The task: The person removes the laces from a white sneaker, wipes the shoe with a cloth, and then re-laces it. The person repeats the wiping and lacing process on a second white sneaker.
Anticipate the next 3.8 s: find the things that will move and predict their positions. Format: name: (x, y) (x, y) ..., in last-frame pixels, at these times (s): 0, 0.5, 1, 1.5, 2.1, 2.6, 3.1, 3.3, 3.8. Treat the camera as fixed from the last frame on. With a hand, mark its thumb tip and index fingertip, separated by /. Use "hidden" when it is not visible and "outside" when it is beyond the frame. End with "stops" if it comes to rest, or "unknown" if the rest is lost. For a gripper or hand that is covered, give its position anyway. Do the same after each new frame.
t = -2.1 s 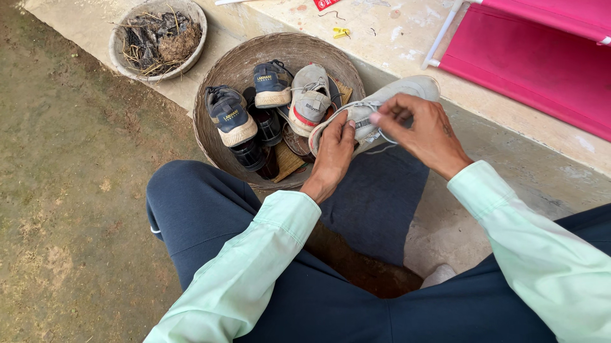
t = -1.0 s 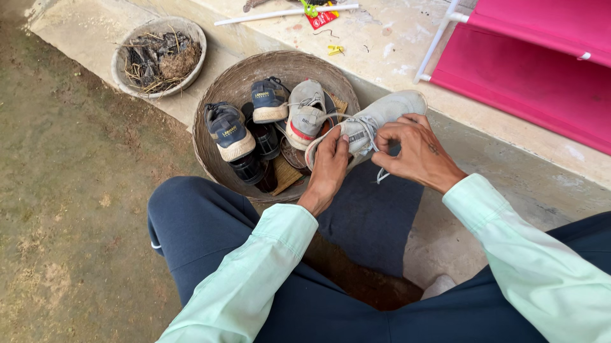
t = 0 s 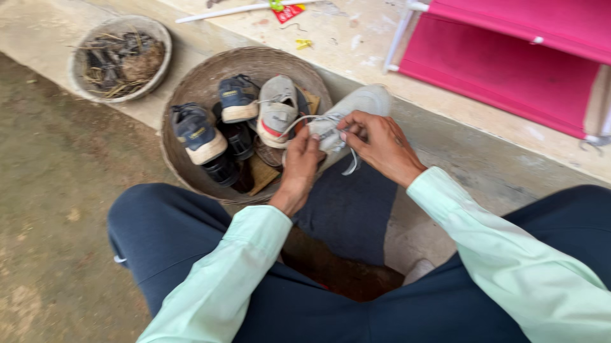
white sneaker: (344, 122) (337, 118) (342, 123) (338, 119) (338, 128) (346, 149) (360, 159) (368, 161) (361, 151)
white shoelace: (342, 133) (343, 130) (346, 132) (354, 148) (345, 133) (354, 144) (363, 144) (370, 136) (359, 146)
left hand: (317, 137)/(326, 130) (311, 134)/(322, 125) (316, 136)/(328, 130) (309, 133)/(321, 125) (318, 136)/(329, 131) (327, 149)/(337, 145) (341, 158)/(352, 151) (347, 160)/(360, 153) (336, 151)/(348, 145)
right hand: (344, 136)/(344, 130) (347, 135)/(354, 125) (351, 139)/(360, 138) (384, 128)/(389, 118) (354, 137)/(356, 123) (362, 95)/(358, 97) (346, 114)/(339, 62) (355, 97)/(365, 25) (372, 103)/(368, 66)

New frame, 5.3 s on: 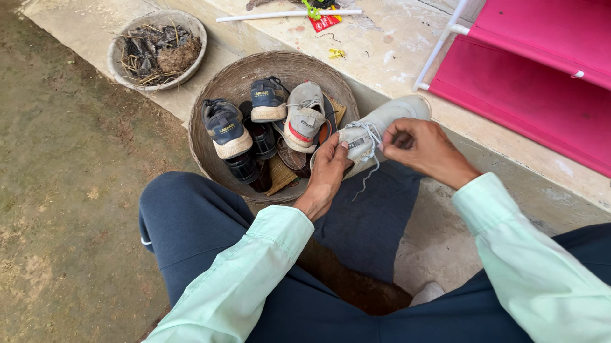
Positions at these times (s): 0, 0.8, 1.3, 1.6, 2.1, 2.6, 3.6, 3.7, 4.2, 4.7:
white shoelace: (371, 140) (366, 136) (368, 136) (368, 138) (370, 142) (367, 141) (373, 147) (373, 147) (370, 148) (375, 157)
left hand: (346, 142)/(357, 136) (340, 137)/(350, 130) (341, 137)/(352, 131) (341, 137)/(352, 133) (341, 138)/(351, 131) (340, 136)/(351, 131) (347, 141)/(359, 138) (346, 140)/(357, 140) (346, 139)/(358, 138) (337, 137)/(348, 128)
right hand: (382, 151)/(385, 148) (366, 144)/(382, 134) (369, 146)/(376, 140) (379, 149)/(390, 145) (365, 149)/(385, 148) (367, 156)/(371, 148) (372, 145)/(380, 142) (372, 149)/(376, 148) (368, 151)/(381, 149) (395, 197)/(399, 195)

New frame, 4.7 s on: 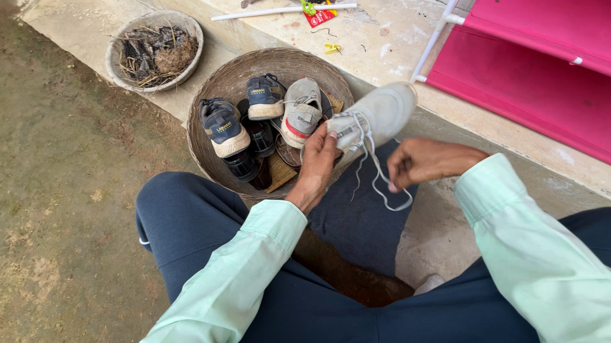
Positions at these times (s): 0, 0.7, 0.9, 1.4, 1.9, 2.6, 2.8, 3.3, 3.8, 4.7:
white sneaker: (361, 122) (361, 121) (359, 121) (365, 132) (365, 133) (367, 141) (366, 136) stops
white shoelace: (372, 152) (363, 137) (365, 136) (372, 142) (372, 145) (378, 146) (371, 148) (371, 140) (372, 144) (380, 142)
left hand: (333, 134)/(344, 124) (334, 131)/(346, 124) (334, 130)/(345, 122) (346, 136)/(356, 130) (347, 137)/(357, 132) (351, 139)/(361, 135) (348, 138)/(358, 136) (345, 138)/(355, 136) stops
right hand: (394, 192)/(398, 190) (366, 152)/(377, 158) (388, 145)/(392, 140) (372, 134)/(384, 137) (372, 143)/(379, 142) (377, 121)/(384, 126) (370, 145)/(377, 146) (369, 151)/(377, 136) (375, 155)/(377, 135) (394, 100)/(394, 94)

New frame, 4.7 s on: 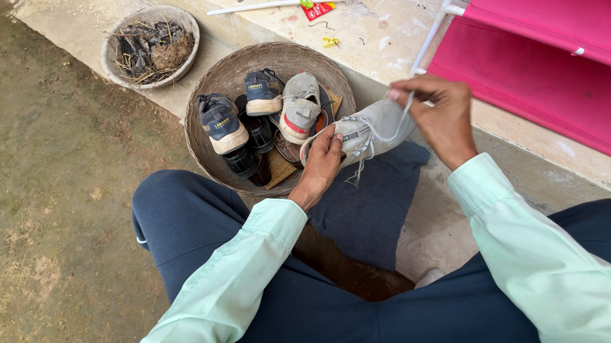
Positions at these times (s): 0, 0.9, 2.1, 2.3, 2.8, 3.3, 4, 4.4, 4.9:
white sneaker: (361, 131) (360, 131) (376, 154) (369, 149) (365, 130) (366, 126) (349, 129) (348, 130) (357, 136)
white shoelace: (380, 136) (370, 140) (385, 157) (378, 152) (375, 137) (374, 134) (417, 90) (409, 107) (371, 137)
left hand: (342, 134)/(354, 131) (343, 133)/(354, 131) (357, 149)/(368, 145) (351, 144)/(363, 138) (344, 133)/(355, 129) (341, 132)/(354, 127) (326, 132)/(337, 124) (327, 132)/(335, 123) (344, 136)/(348, 126)
right hand: (395, 94)/(394, 87) (376, 152)/(376, 141) (392, 100)/(397, 56) (387, 125)/(391, 123) (378, 130)/(385, 135) (384, 126)/(387, 134) (521, 38)/(496, 48) (463, 72)/(467, 62) (381, 126)/(383, 116)

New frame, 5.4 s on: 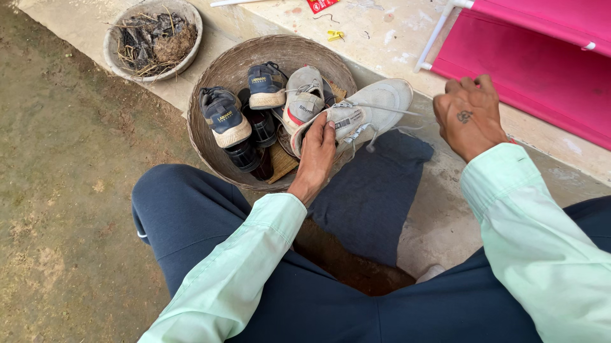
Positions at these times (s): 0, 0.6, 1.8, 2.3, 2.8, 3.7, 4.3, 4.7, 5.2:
white sneaker: (353, 118) (356, 124) (346, 115) (344, 113) (338, 119) (304, 147) (345, 114) (318, 138) (313, 136)
white shoelace: (374, 112) (372, 137) (361, 129) (400, 92) (436, 96) (422, 109) (405, 126) (421, 122) (395, 132)
left hand: (331, 122)/(331, 112) (340, 123)/(345, 116) (319, 125)/(331, 120) (316, 125)/(325, 117) (319, 129)/(324, 117) (283, 142)/(284, 137) (330, 120)/(333, 111) (290, 133)/(299, 132) (294, 136)/(299, 131)
right hand: (447, 117)/(449, 119) (381, 123)/(382, 108) (359, 128)/(364, 124) (424, 56)/(421, 66) (500, 16)/(490, 31) (457, 45)/(449, 62) (432, 67)/(428, 83) (435, 76)/(433, 89) (408, 80)/(406, 93)

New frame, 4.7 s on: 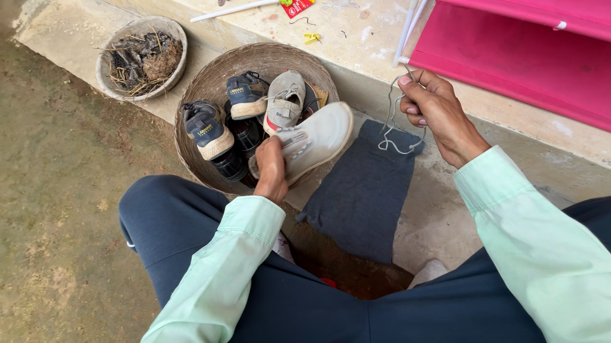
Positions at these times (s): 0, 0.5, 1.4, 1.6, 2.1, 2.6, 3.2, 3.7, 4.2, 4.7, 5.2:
white sneaker: (304, 145) (299, 143) (467, 91) (480, 77) (486, 74) stops
white shoelace: (393, 122) (369, 134) outside outside (573, 102) (442, 104) (350, 162) (361, 113) (363, 155) (356, 127) (346, 133)
left hand: (277, 142)/(286, 141) (281, 146)/(287, 140) (452, 81)/(457, 78) (463, 72)/(467, 71) (479, 74)/(477, 79) (406, 108)/(432, 131) (302, 84)/(314, 77) (333, 87)/(346, 87) (357, 99)/(362, 96) (358, 94)/(365, 85) (281, 63)/(297, 63)
right hand: (400, 76)/(401, 89) (375, 83)/(376, 96) outside outside (596, 65)/outside (457, 91)/(465, 97) (355, 163)/(364, 162) (391, 95)/(386, 81) (370, 97)/(368, 89) (366, 98)/(366, 90) (351, 126)/(345, 133)

